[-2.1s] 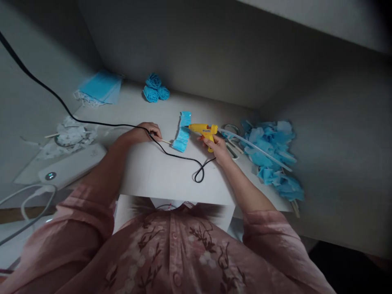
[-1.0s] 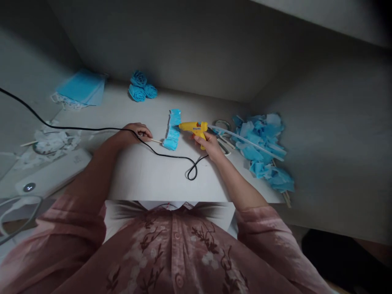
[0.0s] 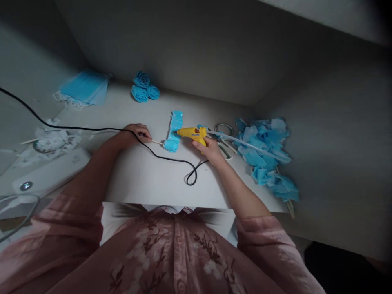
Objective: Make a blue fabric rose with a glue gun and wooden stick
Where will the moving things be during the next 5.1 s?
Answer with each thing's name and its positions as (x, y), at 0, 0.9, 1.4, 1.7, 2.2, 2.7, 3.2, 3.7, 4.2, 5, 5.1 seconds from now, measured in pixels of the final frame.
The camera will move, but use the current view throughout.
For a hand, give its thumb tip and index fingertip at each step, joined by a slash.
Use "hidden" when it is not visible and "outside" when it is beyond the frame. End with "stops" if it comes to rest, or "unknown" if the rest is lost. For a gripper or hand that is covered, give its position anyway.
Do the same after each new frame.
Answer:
right hand: (191, 141)/(191, 142) (189, 143)/(190, 144) (189, 143)/(191, 145) (189, 143)/(191, 145) (191, 142)/(193, 146) (193, 143)/(196, 146) (196, 144)/(200, 147) (196, 136)/(194, 139) (197, 135)/(194, 138) (192, 139)/(192, 142) (191, 141)/(191, 143)

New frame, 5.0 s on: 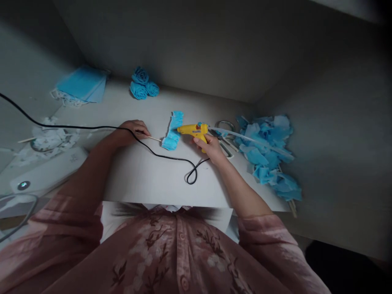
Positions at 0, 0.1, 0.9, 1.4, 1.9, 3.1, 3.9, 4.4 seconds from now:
yellow hot glue gun: (196, 131) (195, 132) (191, 134) (191, 134) (191, 134) (196, 135) (203, 128) (204, 127)
right hand: (192, 137)/(192, 141) (191, 139)/(191, 141) (188, 140)/(191, 144) (187, 140)/(190, 144) (187, 141)/(192, 145) (193, 143)/(198, 147) (200, 133)/(197, 134) (201, 131)/(197, 133)

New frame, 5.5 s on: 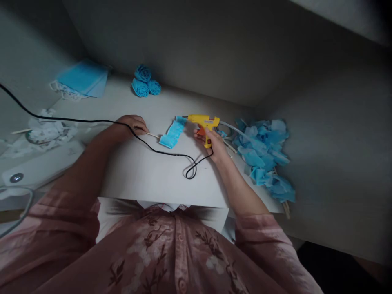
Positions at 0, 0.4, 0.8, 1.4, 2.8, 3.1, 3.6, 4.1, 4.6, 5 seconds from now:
yellow hot glue gun: (206, 123) (191, 112) (200, 118) (198, 130) (189, 135) (189, 135) (189, 135) (193, 135) (195, 135) (202, 129)
right hand: (203, 126)/(199, 126) (190, 113)/(184, 115) (195, 124)/(192, 126) (195, 135)/(192, 139) (187, 140)/(188, 144) (187, 141)/(189, 147) (187, 141)/(191, 146) (190, 141)/(193, 146) (194, 142)/(197, 146) (201, 134)/(196, 138)

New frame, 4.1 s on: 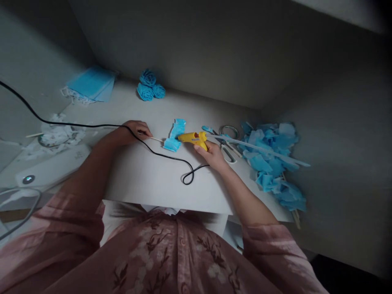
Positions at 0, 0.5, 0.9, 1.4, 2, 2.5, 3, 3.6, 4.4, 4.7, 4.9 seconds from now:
yellow hot glue gun: (196, 139) (198, 139) (206, 133) (208, 133) (205, 133) (202, 134) (201, 135) (195, 137) (203, 132) (203, 126) (202, 128)
right hand: (193, 146)/(197, 150) (198, 146)/(201, 150) (205, 139)/(199, 142) (206, 137)/(201, 139) (204, 138)/(199, 141) (200, 140)/(197, 143) (198, 141)/(196, 146) (193, 144)/(193, 148) (200, 139)/(196, 134) (201, 134)/(197, 130) (200, 135)/(197, 133)

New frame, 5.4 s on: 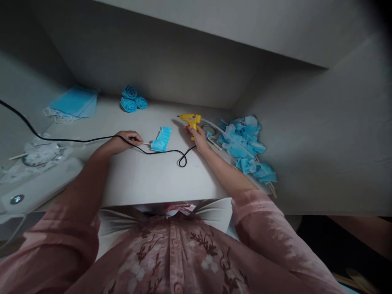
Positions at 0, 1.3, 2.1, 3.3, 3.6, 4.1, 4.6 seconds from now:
yellow hot glue gun: (192, 120) (186, 126) (188, 125) (172, 126) (167, 119) (169, 125) (168, 124)
small blue fabric scrap: (189, 128) (189, 128) (189, 128) (189, 128) (189, 128) (198, 125) (193, 119)
left hand: (141, 143)/(140, 143) (142, 143)/(140, 144) (141, 143)/(141, 143) (187, 150)/(183, 149) (181, 144)/(179, 140) (179, 149)/(181, 145) (180, 150)/(180, 147)
right hand: (188, 124)/(187, 125) (183, 131)/(181, 133) (184, 130)/(183, 132) (171, 139)/(168, 136) (205, 134)/(206, 126) (201, 123)/(200, 124) (197, 120)/(196, 119)

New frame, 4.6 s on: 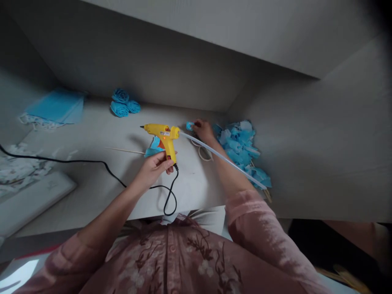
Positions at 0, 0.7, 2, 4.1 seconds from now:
white-handled scissors: (204, 150) hidden (214, 171) (216, 175)
small blue fabric scrap: (189, 126) (185, 141) stops

